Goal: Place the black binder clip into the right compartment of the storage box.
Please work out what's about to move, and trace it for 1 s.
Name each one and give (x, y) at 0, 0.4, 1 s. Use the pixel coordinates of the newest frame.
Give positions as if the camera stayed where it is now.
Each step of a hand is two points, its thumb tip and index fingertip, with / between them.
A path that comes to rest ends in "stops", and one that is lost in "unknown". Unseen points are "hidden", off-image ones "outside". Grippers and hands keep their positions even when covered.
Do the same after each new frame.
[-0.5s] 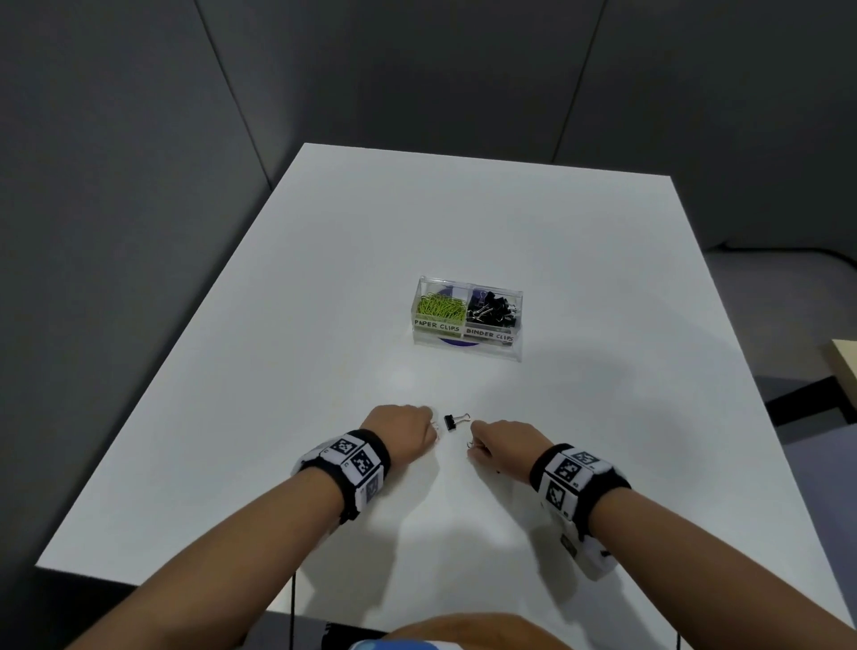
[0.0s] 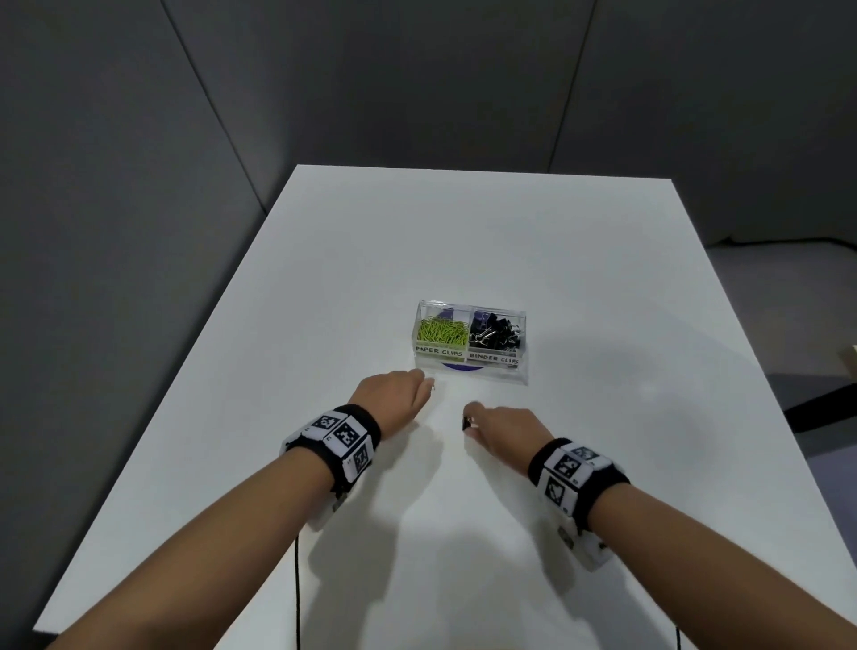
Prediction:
black binder clip: (467, 423) (471, 286) hidden
left hand: (429, 375)/(415, 388) (453, 334)/(445, 343) (460, 335)/(453, 346)
right hand: (466, 424)/(470, 416) (471, 291)/(469, 285) (491, 339)/(487, 339)

